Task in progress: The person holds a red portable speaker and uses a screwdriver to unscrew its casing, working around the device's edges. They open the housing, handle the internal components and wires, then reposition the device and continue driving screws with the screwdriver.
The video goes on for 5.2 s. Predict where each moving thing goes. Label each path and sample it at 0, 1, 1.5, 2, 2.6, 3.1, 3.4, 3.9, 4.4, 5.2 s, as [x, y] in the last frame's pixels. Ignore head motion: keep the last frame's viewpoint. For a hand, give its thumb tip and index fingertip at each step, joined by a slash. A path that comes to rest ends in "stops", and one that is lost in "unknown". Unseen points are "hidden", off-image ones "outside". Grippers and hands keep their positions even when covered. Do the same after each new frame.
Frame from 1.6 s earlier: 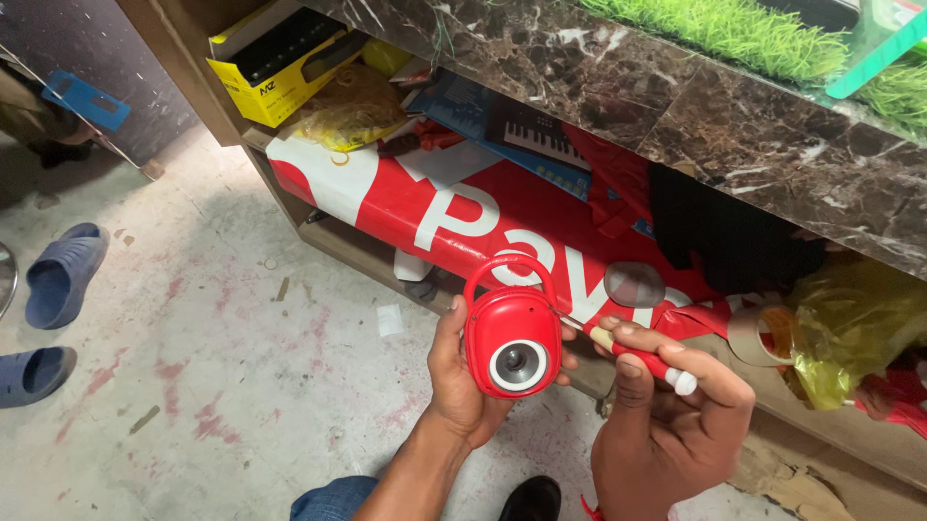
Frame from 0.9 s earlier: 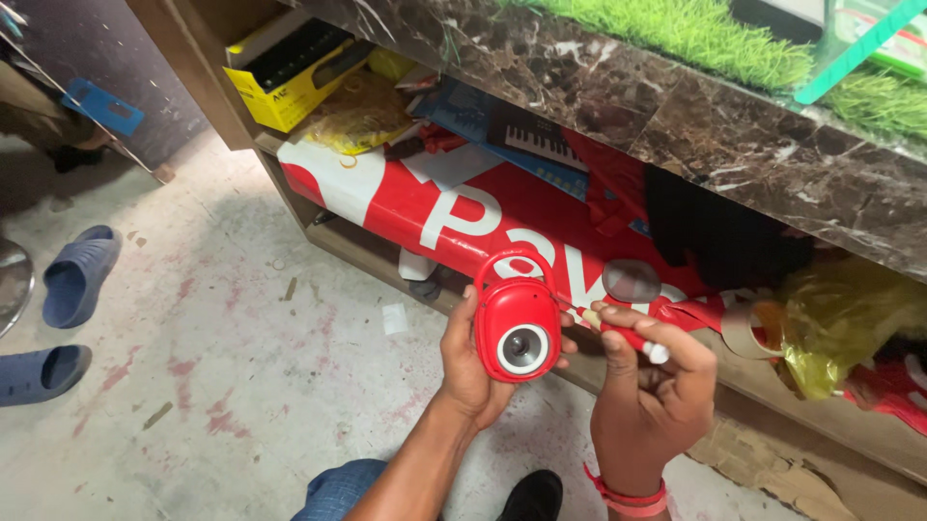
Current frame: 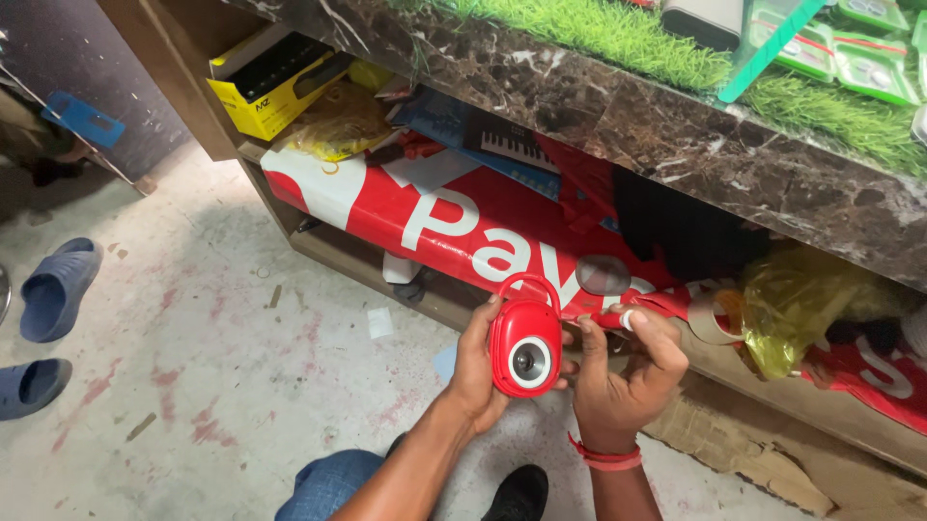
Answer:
red portable speaker: [526, 344] [526, 341] [524, 342] [524, 343] [517, 340] [513, 337] [515, 338] [511, 334] [508, 333] [522, 336]
red screwdriver with white cap: [603, 320] [599, 334] [600, 335] [607, 335] [600, 331] [596, 331] [598, 333] [598, 333] [594, 334] [579, 343]
left hand: [491, 297]/[561, 316] [488, 295]/[562, 315] [485, 294]/[560, 314] [483, 292]/[561, 311] [475, 293]/[552, 311] [470, 290]/[548, 307] [472, 290]/[552, 308] [465, 286]/[548, 306] [463, 286]/[543, 301] [480, 294]/[546, 301]
right hand: [585, 326]/[637, 323] [589, 335]/[638, 343] [598, 337]/[638, 348] [614, 337]/[664, 353] [606, 337]/[650, 347] [609, 339]/[644, 351] [609, 340]/[641, 347] [604, 339]/[645, 353] [601, 340]/[636, 355] [579, 346]/[618, 328]

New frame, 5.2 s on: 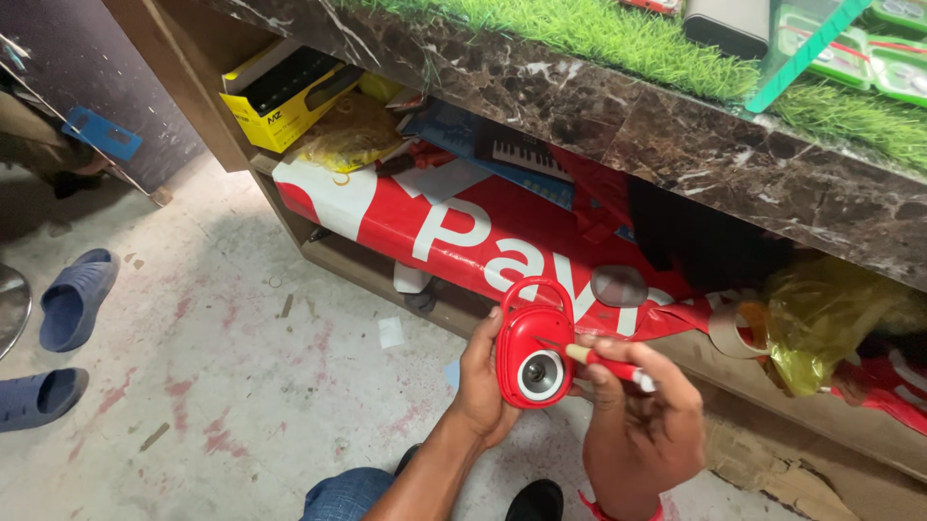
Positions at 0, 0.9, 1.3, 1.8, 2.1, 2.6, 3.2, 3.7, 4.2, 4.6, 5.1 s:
red portable speaker: [536, 352] [542, 356] [553, 365] [558, 375] [559, 380] [558, 383] [559, 381] [560, 379] [559, 376] [560, 379] [564, 382]
red screwdriver with white cap: [597, 362] [583, 359] [591, 350] [599, 344] [603, 345] stops
left hand: [493, 308]/[561, 315] [507, 311]/[563, 317] [522, 316]/[569, 320] [529, 321]/[578, 330] [530, 323]/[586, 340] [528, 323]/[590, 348] [531, 323]/[583, 333] [529, 320]/[593, 342] [529, 319]/[588, 341] [535, 327]/[586, 334] [537, 328]/[589, 334]
right hand: [597, 365]/[638, 347] [583, 365]/[613, 344] [584, 353]/[625, 325] [605, 345]/[637, 313] [608, 346]/[635, 316] [604, 351]/[619, 327] [592, 358]/[655, 348] [600, 354]/[655, 338] [604, 351]/[648, 329] [599, 357]/[633, 333] [599, 347]/[654, 314]

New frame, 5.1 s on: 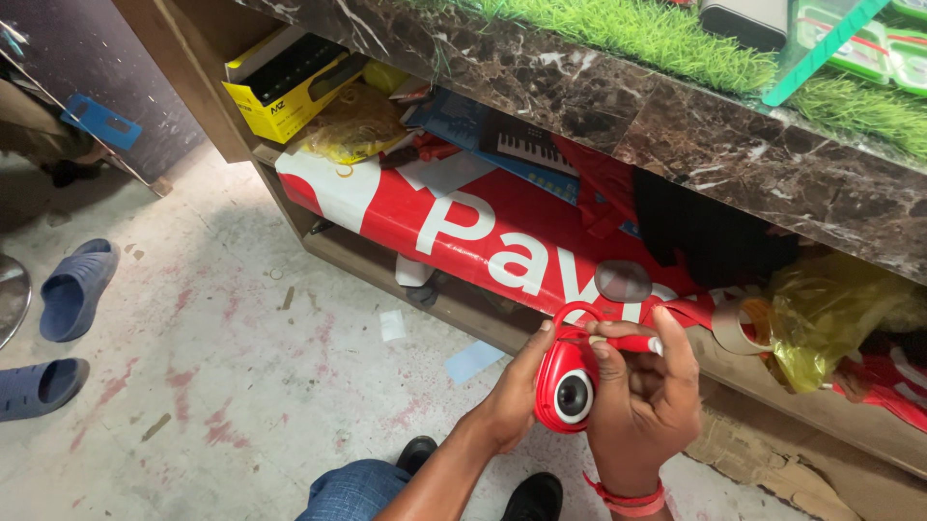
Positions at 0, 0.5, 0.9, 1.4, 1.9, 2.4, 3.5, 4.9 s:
right hand: [604, 342]/[661, 309] [591, 354]/[656, 338] [612, 351]/[687, 331] [607, 349]/[673, 331] [609, 349]/[672, 325] [590, 348]/[662, 336] [588, 339]/[667, 315] [579, 349]/[664, 327]

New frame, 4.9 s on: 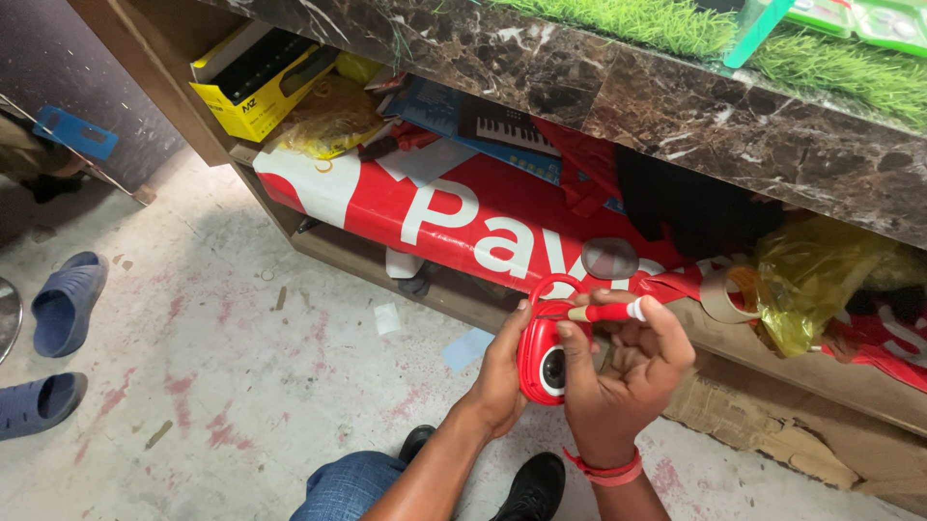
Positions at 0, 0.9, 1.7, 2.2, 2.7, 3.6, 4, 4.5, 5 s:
red portable speaker: [546, 350] [550, 349] [480, 299] [481, 299] [485, 301] [482, 306] [482, 305] [482, 305] [466, 298]
red screwdriver with white cap: [595, 313] [607, 315] [591, 319] [579, 322] [574, 322] [560, 317] [554, 321] [563, 316] [586, 332]
left hand: [521, 299]/[581, 310] [521, 302]/[578, 305] [418, 273]/[503, 255] [417, 273]/[510, 262] [421, 275]/[513, 266] [426, 278]/[498, 263] [429, 273]/[502, 262] [425, 278]/[495, 262] [400, 274]/[486, 252]
right hand: [565, 328]/[645, 300] [585, 322]/[667, 300] [569, 327]/[636, 287] [557, 331]/[617, 296] [552, 330]/[603, 293] [550, 327]/[574, 284] [544, 333]/[563, 295] [551, 327]/[572, 289] [571, 334]/[616, 306]

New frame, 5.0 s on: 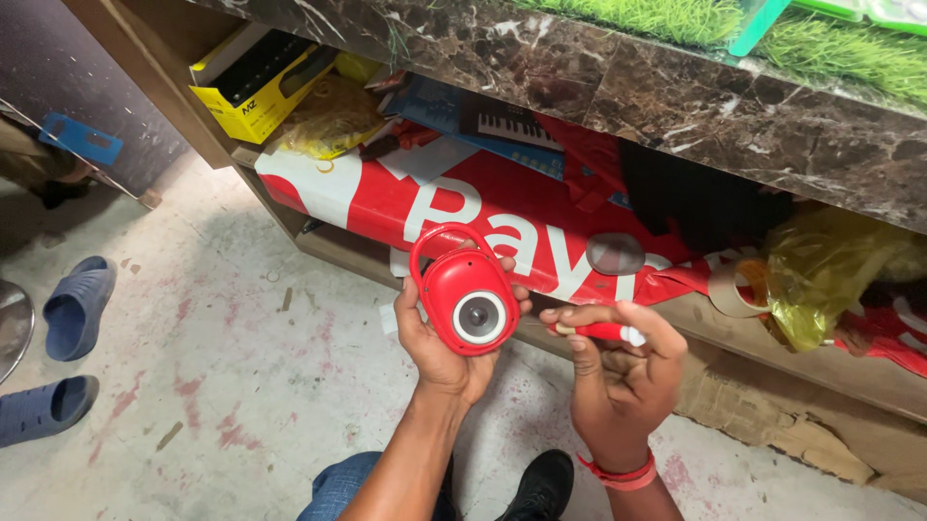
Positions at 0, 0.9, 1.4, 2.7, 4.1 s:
red portable speaker: [469, 297] [473, 298] [475, 298] [488, 302] [485, 302]
red screwdriver with white cap: [591, 330] [566, 336] [564, 335] [572, 323] [566, 325]
left hand: [402, 274]/[489, 250] [408, 275]/[488, 248] [411, 275]/[497, 253] [428, 275]/[506, 263] [426, 274]/[505, 263]
right hand: [575, 332]/[621, 303] [548, 340]/[583, 319] [553, 335]/[580, 316] [560, 330]/[606, 302] [552, 333]/[600, 310]

